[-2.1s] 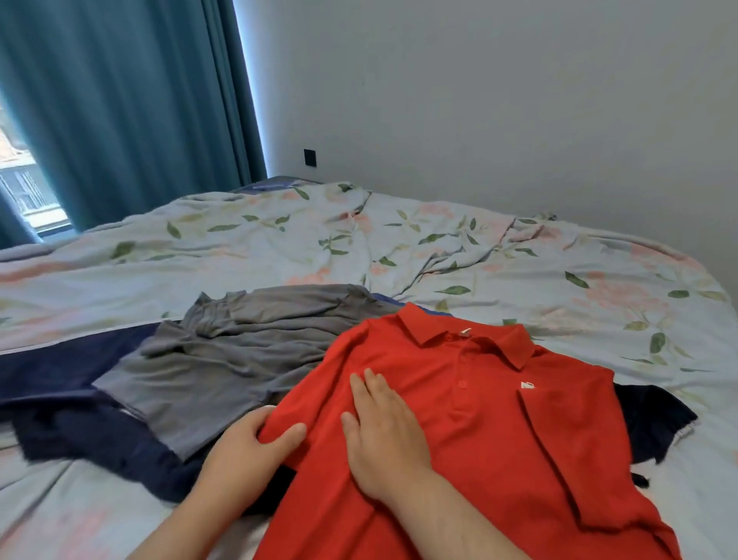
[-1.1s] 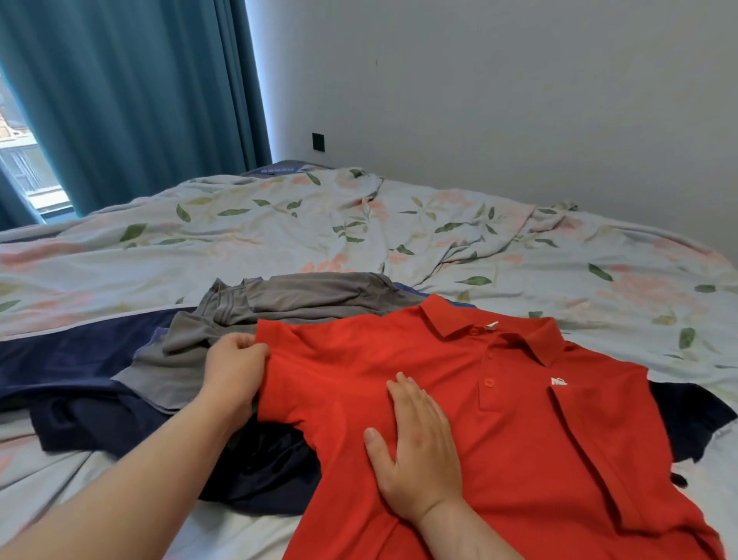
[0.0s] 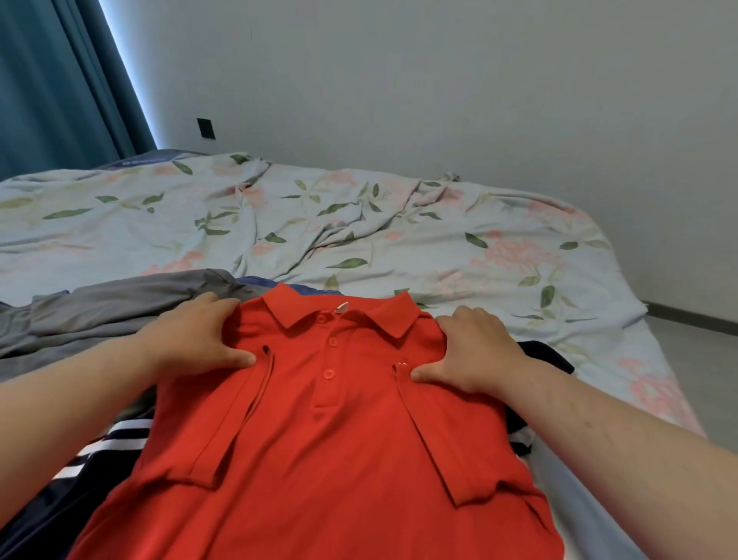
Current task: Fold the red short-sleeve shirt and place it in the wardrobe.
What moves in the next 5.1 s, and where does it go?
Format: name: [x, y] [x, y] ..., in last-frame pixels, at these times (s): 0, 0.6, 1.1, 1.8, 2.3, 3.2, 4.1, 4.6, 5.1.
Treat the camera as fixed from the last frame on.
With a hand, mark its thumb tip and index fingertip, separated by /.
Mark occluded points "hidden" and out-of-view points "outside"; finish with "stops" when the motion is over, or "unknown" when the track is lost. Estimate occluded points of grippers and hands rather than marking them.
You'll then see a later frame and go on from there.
red short-sleeve polo shirt: [323, 445] outside outside outside outside outside outside outside outside
left hand: [258, 359]/[241, 308] [208, 416]/[199, 421] outside outside [138, 447]/[136, 444] outside outside outside outside
right hand: [407, 373]/[441, 344] [454, 435]/[468, 450] outside outside [528, 457]/[534, 463] outside outside outside outside

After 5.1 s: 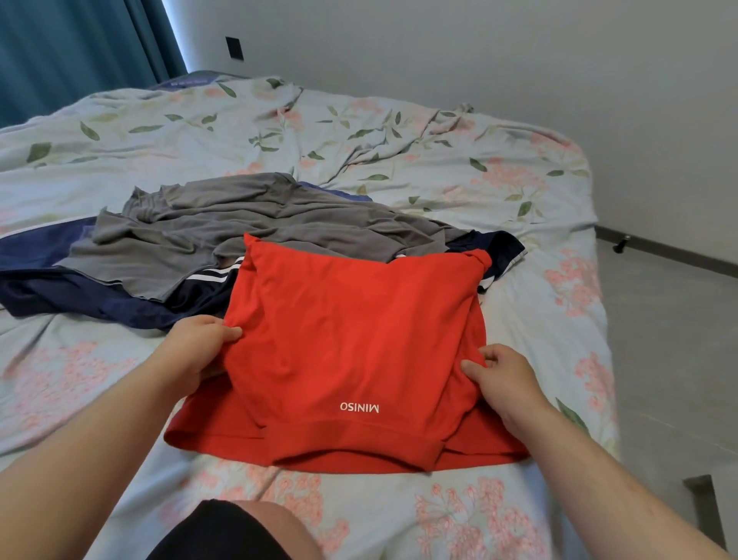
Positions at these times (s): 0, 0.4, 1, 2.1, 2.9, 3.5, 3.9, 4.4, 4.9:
red short-sleeve polo shirt: [355, 356] [351, 365] [351, 370] [350, 357] [346, 361] [277, 341] [277, 352] [267, 415] [267, 411]
left hand: [243, 335]/[241, 333] [218, 375]/[203, 389] [261, 253]/[262, 250] [424, 341]/[409, 305] [388, 267]/[395, 258] [234, 277]/[231, 293] [230, 400]/[203, 389] [177, 436]/[166, 377] [179, 493]/[196, 471]
right hand: [461, 362]/[466, 364] [480, 388]/[499, 402] [456, 272]/[454, 273] [475, 391]/[476, 389] [407, 367]/[398, 350] [197, 391]/[205, 375] [308, 400]/[329, 394] [338, 424]/[361, 399] [337, 452]/[323, 428]

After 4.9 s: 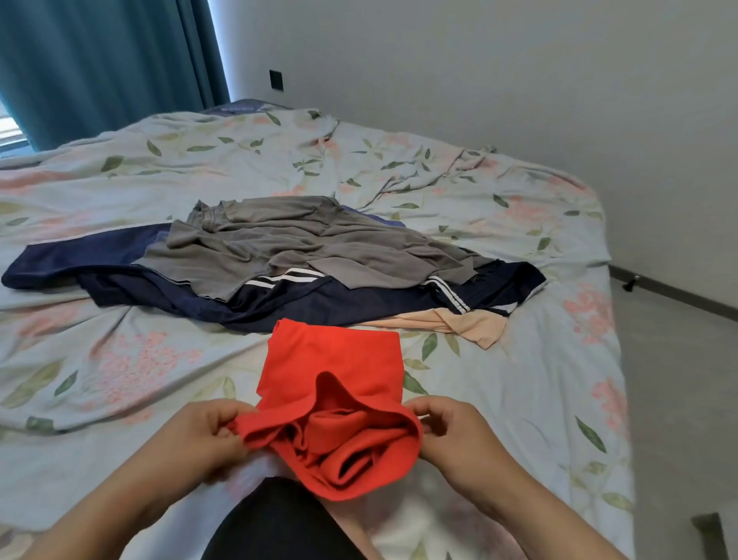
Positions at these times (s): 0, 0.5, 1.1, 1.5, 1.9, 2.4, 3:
red short-sleeve polo shirt: [334, 398] [332, 377] [334, 380] [333, 378] [352, 385] [495, 356] [651, 265]
left hand: [260, 462]/[273, 444] [267, 332]/[266, 357] [316, 367]/[320, 336] [317, 368]/[276, 336] [334, 380]/[317, 374] [473, 338]/[461, 324] [629, 244]/[587, 249]
right hand: [393, 439]/[383, 416] [400, 350]/[401, 360] [357, 370]/[364, 341] [357, 371]/[394, 341] [390, 374]/[393, 376] [539, 361]/[539, 349] [707, 267]/[693, 259]

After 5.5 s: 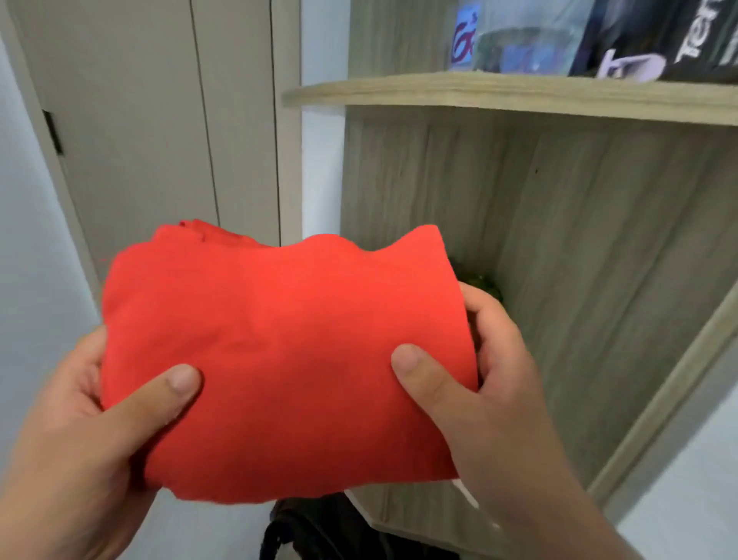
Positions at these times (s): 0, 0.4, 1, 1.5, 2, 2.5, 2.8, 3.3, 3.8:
red short-sleeve polo shirt: [288, 364] [486, 346] outside hidden hidden outside outside outside outside
right hand: [398, 370]/[417, 290] [664, 407]/[685, 303] unknown

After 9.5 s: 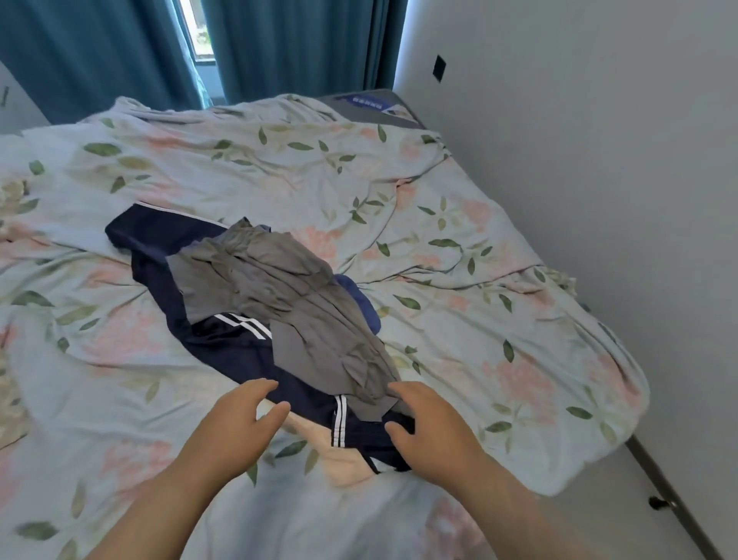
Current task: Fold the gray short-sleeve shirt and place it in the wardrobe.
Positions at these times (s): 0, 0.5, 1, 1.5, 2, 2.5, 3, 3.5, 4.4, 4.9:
gray short-sleeve shirt: [288, 306] [288, 306] [302, 308] [312, 328] [312, 304] [241, 228] hidden hidden hidden hidden
left hand: [285, 402]/[277, 376] [310, 390]/[310, 359] [308, 360]/[308, 368] [296, 371]/[300, 374] [257, 228]/[238, 245] unknown
right hand: [387, 419]/[388, 378] [350, 381]/[356, 356] [330, 394]/[338, 367] [364, 373]/[371, 386] [370, 275]/[382, 302] unknown

